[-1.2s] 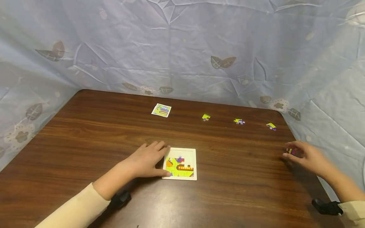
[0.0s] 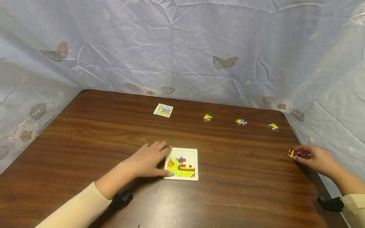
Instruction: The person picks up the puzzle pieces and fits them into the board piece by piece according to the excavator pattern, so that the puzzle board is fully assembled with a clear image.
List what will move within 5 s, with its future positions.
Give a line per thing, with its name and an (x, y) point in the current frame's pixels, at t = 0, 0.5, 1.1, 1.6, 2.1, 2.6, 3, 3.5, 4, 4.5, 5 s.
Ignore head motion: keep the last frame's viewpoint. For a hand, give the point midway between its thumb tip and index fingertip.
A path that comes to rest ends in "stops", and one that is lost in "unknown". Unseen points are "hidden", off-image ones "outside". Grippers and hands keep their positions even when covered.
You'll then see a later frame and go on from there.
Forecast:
red, purple and yellow puzzle piece: (293, 153) (285, 153) (248, 147) (220, 151) (206, 155) (203, 159) (201, 160) (190, 162) stops
right hand: (292, 155) (284, 154) (248, 149) (222, 153) (208, 156) (204, 157) (201, 157) (189, 159) (187, 162) stops

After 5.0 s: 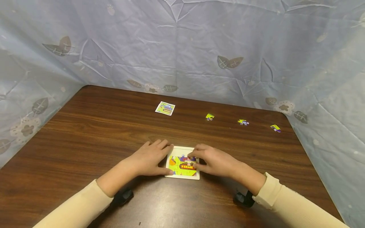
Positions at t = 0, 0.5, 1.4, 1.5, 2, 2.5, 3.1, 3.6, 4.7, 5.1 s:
lime green corner puzzle piece: (210, 117) (210, 117) (210, 117) (210, 117) (210, 117) (210, 117) (210, 117) (209, 117) (209, 119) (204, 121)
right hand: (190, 162) (190, 164) (190, 163) (190, 163) (191, 163) (191, 160) (213, 121) (213, 118) (210, 120) (206, 122)

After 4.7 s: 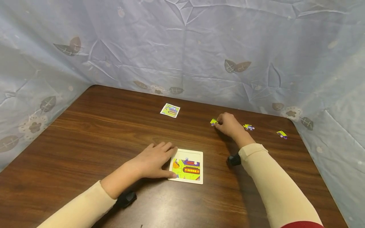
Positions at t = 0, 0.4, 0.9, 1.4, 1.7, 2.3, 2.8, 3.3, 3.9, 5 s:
lime green corner puzzle piece: (214, 122) (209, 124) (195, 133) (183, 149) (180, 154) stops
right hand: (215, 123) (211, 125) (197, 134) (185, 148) (183, 154) (180, 155) (180, 156) (180, 158) stops

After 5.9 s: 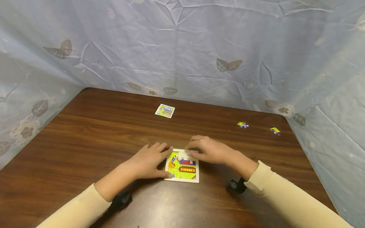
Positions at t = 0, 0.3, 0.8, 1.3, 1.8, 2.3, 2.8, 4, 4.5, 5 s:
green and lavender puzzle piece: (243, 125) (243, 125) (243, 125) (243, 125) (242, 126) (240, 126) (220, 125) (183, 155) stops
right hand: (187, 151) (226, 132) (245, 126) (243, 126) (243, 127) (241, 127) (223, 127) (185, 156) (183, 158) (182, 158)

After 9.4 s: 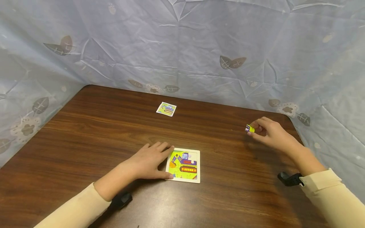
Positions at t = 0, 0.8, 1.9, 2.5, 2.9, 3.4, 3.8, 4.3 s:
green and purple corner puzzle piece: (250, 129) (210, 148) (193, 156) (192, 156) (192, 156) (192, 156) (196, 156) (196, 156)
right hand: (249, 132) (209, 150) (191, 159) (190, 160) (192, 159) (193, 158) (192, 164) unknown

